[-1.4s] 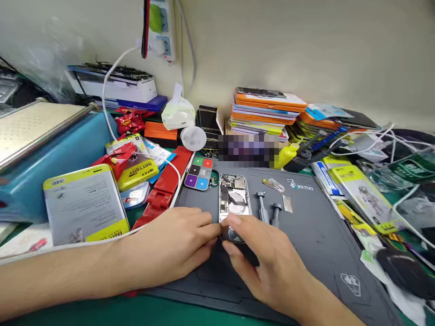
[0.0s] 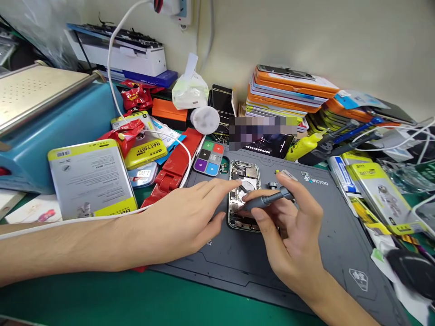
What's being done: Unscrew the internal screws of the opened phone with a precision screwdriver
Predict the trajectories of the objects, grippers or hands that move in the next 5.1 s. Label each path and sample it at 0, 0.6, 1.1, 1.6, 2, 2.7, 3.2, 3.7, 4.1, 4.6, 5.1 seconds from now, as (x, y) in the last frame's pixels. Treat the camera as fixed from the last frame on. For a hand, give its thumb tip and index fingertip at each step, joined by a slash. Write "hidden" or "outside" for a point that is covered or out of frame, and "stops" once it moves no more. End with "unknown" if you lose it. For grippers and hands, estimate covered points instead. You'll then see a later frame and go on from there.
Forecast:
gray precision screwdriver: (265, 200) (257, 203) (248, 203) (253, 202) (251, 205) (255, 207) (265, 204) (274, 209) (283, 205) (277, 201) (275, 191)
left hand: (221, 211)/(242, 184) (220, 216)/(243, 192) (222, 217)/(245, 194) (223, 218)/(246, 199) (221, 218)/(246, 201) (222, 218)/(238, 207) (226, 217)/(234, 211) (232, 219)/(232, 223) (229, 226)/(228, 231) (231, 230)/(227, 232) (229, 234)/(221, 235)
right hand: (258, 211)/(280, 175) (254, 215)/(270, 181) (251, 215)/(263, 184) (255, 212)/(267, 178) (251, 213)/(269, 183) (258, 222)/(269, 186) (260, 216)/(288, 179) (269, 218)/(300, 179) (277, 214)/(313, 180) (271, 211)/(299, 175) (266, 200)/(298, 167)

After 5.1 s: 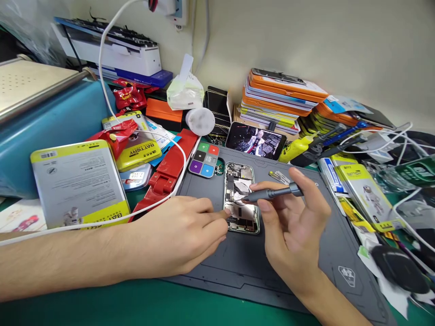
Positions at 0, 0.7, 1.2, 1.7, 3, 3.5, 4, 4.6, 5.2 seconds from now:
gray precision screwdriver: (269, 193) (257, 193) (256, 193) (271, 192) (245, 207) (246, 207) (249, 207) (282, 196) (275, 196)
left hand: (225, 236)/(216, 237) (224, 236)/(214, 238) (225, 237)/(218, 238) (227, 247)/(226, 244) (221, 246)/(215, 247) (228, 247)/(219, 249) (226, 243)/(209, 253) (224, 218)/(222, 221) (227, 214)/(239, 218)
right hand: (260, 201)/(291, 169) (252, 202)/(270, 171) (260, 207)/(270, 170) (268, 199)/(293, 165) (246, 217)/(258, 186) (260, 219)/(258, 187) (258, 217)/(257, 188) (266, 204)/(307, 171) (276, 202)/(299, 175)

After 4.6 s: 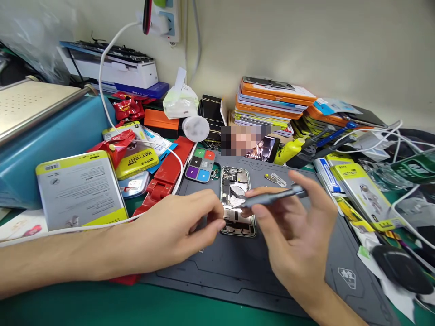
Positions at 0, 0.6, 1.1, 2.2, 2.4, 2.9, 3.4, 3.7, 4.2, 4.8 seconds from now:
gray precision screwdriver: (271, 197) (265, 198) (264, 198) (261, 199) (260, 199) (263, 200) (262, 199) (263, 200) (264, 197) (258, 196)
left hand: (218, 221)/(216, 224) (220, 217)/(232, 220) (221, 217)/(231, 221) (224, 223)/(229, 227) (226, 224)/(231, 226) (228, 224)/(230, 229) (226, 222)/(231, 227) (225, 223)/(228, 226) (225, 219)/(230, 223) (225, 220)/(233, 224)
right hand: (257, 206)/(291, 173) (266, 204)/(286, 177) (264, 201)/(284, 178) (262, 202)/(277, 176) (262, 200)/(275, 173) (259, 200)/(277, 176) (259, 200)/(278, 174) (258, 199)/(274, 169) (262, 197)/(278, 166) (260, 197)/(269, 166)

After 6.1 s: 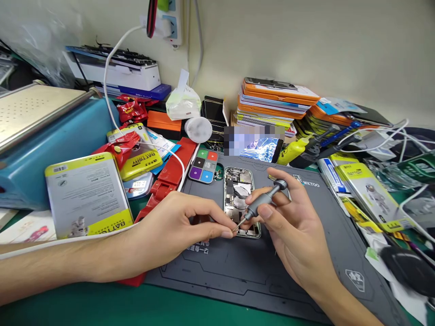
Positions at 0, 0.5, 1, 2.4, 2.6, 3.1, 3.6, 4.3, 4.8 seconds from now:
gray precision screwdriver: (264, 200) (275, 193) (260, 195) (251, 201) (247, 199) (266, 200) (264, 208) (256, 211) (256, 215)
left hand: (232, 229)/(238, 235) (228, 223)/(243, 225) (228, 253)/(231, 258) (228, 258)/(234, 264) (227, 258)/(234, 264) (230, 253)/(241, 240) (226, 236)/(232, 231) (222, 239)/(221, 243) (222, 239)/(219, 244)
right hand: (261, 198)/(270, 171) (278, 185)/(280, 162) (250, 201)/(272, 170) (257, 210)/(255, 176) (249, 212)/(256, 175) (260, 208)/(285, 176) (257, 219)/(276, 185) (252, 222)/(263, 187) (249, 226)/(260, 190)

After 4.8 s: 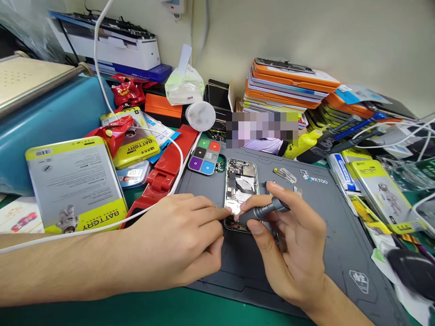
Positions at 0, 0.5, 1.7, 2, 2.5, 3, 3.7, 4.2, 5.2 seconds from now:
gray precision screwdriver: (261, 212) (248, 221) (249, 224) (249, 223) (273, 197) (268, 200) (256, 208) (258, 208) (270, 210)
left hand: (222, 234)/(218, 239) (223, 234)/(220, 238) (226, 234)/(228, 231) (227, 234)/(231, 230) (227, 233)/(236, 215) (222, 226)/(237, 217) (222, 227)/(233, 219) (226, 231)/(234, 223) (225, 230)/(227, 227)
right hand: (252, 223)/(269, 184) (243, 228)/(247, 200) (257, 234)/(258, 200) (249, 233)/(261, 200) (283, 193)/(290, 164) (272, 204)/(285, 170) (254, 218)/(266, 180) (258, 215)/(268, 178) (266, 221)/(283, 185)

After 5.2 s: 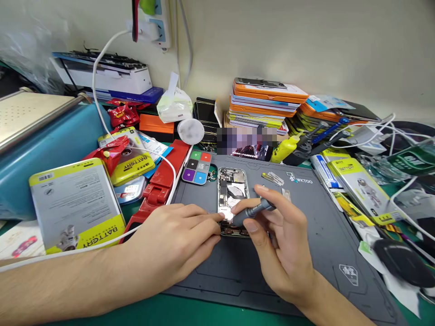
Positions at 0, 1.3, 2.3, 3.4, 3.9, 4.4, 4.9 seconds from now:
gray precision screwdriver: (251, 212) (240, 213) (234, 223) (247, 205) (273, 192) (267, 195) (262, 198)
left hand: (217, 235)/(219, 232) (216, 234)/(220, 227) (213, 232)/(219, 228) (220, 243)/(223, 240) (216, 211)/(208, 229) (225, 217)/(225, 216) (223, 222)/(227, 226)
right hand: (251, 222)/(257, 188) (243, 220)/(243, 187) (245, 238)/(239, 204) (253, 201)/(256, 173) (280, 189)/(291, 158) (275, 195)/(284, 163) (270, 196)/(277, 167)

